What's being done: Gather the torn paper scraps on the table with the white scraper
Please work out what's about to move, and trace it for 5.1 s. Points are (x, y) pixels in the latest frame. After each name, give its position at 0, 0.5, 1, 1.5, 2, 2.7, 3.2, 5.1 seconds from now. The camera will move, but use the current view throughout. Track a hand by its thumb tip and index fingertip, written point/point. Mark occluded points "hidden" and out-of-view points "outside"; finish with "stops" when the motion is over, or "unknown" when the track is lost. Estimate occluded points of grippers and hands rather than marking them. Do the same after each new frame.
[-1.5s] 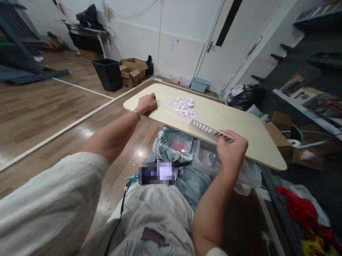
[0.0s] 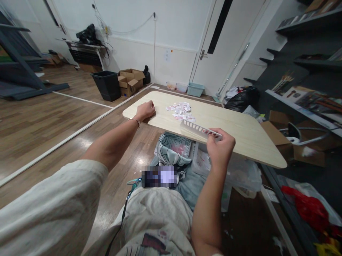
left hand: (152, 108)/(152, 107) (152, 108)/(152, 107) (152, 109)/(152, 107) (152, 108)/(152, 107) (152, 109)/(152, 107) (152, 109)/(152, 107) (151, 108)/(152, 107) (149, 110)/(143, 116)

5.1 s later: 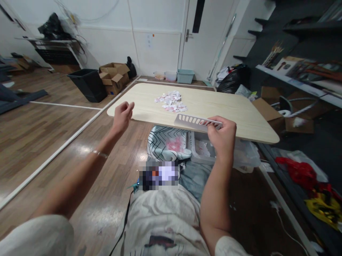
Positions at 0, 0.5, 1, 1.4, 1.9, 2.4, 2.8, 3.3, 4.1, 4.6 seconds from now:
white slotted scraper: (197, 123) (198, 125) (199, 122) (197, 124) (204, 121) (209, 122) (210, 123) (214, 124) stops
smartphone with charging cable: (159, 175) (160, 174) (160, 174) (161, 174) (160, 176) (159, 176) (154, 181) (147, 183) (136, 171) (133, 155)
left hand: (136, 105)/(130, 113) (152, 171)/(151, 169) (155, 182)/(153, 168) (157, 181)/(153, 167) (157, 172)/(151, 167) (151, 167)/(150, 172) (146, 173)/(145, 181) (140, 178)/(144, 181) (132, 171)/(136, 173) (132, 161)/(137, 154)
right hand: (208, 126)/(201, 123) (209, 127)/(203, 125) (212, 128)/(204, 124) (210, 128)/(203, 124) (216, 124)/(210, 121) (220, 125)/(215, 124) (221, 125)/(215, 124) (221, 121)/(220, 126) (220, 128)/(220, 126) (220, 126)/(219, 125)

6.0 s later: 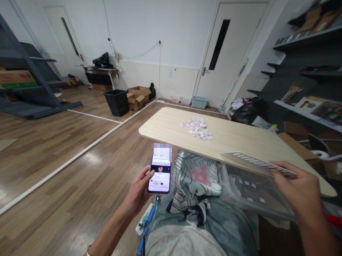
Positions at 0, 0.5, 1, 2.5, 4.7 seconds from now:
white slotted scraper: (256, 164) (256, 162) (256, 162) (224, 155) (222, 152)
smartphone with charging cable: (160, 169) (161, 169) (162, 170) (165, 148) (166, 145)
left hand: (158, 170)/(158, 167) (161, 178)/(157, 167) (161, 176)/(158, 169) (168, 142)/(166, 139) (169, 133)/(165, 136)
right hand: (273, 167)/(268, 165) (271, 167)/(267, 165) (272, 166)/(268, 165) (239, 160)/(226, 153) (234, 158)/(224, 151)

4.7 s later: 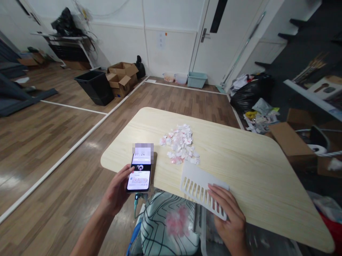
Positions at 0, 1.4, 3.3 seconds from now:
white slotted scraper: (204, 189) (226, 186) (239, 207)
smartphone with charging cable: (141, 169) (138, 157) (138, 158)
left hand: (134, 171)/(134, 167) (135, 148)/(129, 143) (151, 202)/(149, 198)
right hand: (219, 199)/(207, 191) (235, 187)/(229, 189) (248, 207)/(246, 210)

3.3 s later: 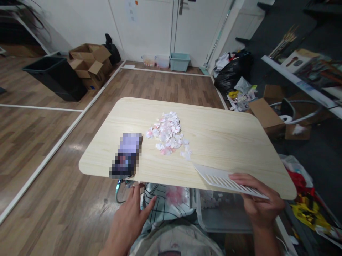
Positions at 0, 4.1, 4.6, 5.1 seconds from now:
white slotted scraper: (229, 182) (246, 188) (257, 188) (238, 183)
left hand: (147, 194)/(145, 190) (123, 143)/(123, 134) unknown
right hand: (236, 180)/(235, 184) (254, 187)/(252, 191) (260, 196)/(267, 202) (240, 187)/(240, 190)

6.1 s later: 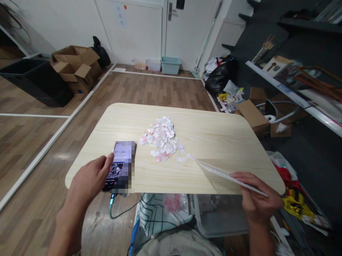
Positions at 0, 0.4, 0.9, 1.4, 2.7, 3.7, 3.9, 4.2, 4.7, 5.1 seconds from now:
white slotted scraper: (230, 177) (226, 178) (234, 185) (228, 178) (230, 184) (230, 180) (226, 182) (228, 183) (216, 195) (210, 202)
smartphone with charging cable: (120, 166) (130, 173) stops
left hand: (113, 155)/(106, 171) (120, 163)/(117, 173) (118, 114)/(115, 124) (139, 119)/(135, 123) (148, 123)/(143, 127) stops
right hand: (235, 178)/(234, 183) (233, 179)/(232, 183) (241, 183)/(240, 189) (235, 176)/(234, 182) (236, 181)/(237, 188) (236, 180)/(236, 185) (234, 181)/(233, 186) (233, 180)/(233, 187) (225, 193)/(223, 200) (220, 200)/(218, 207)

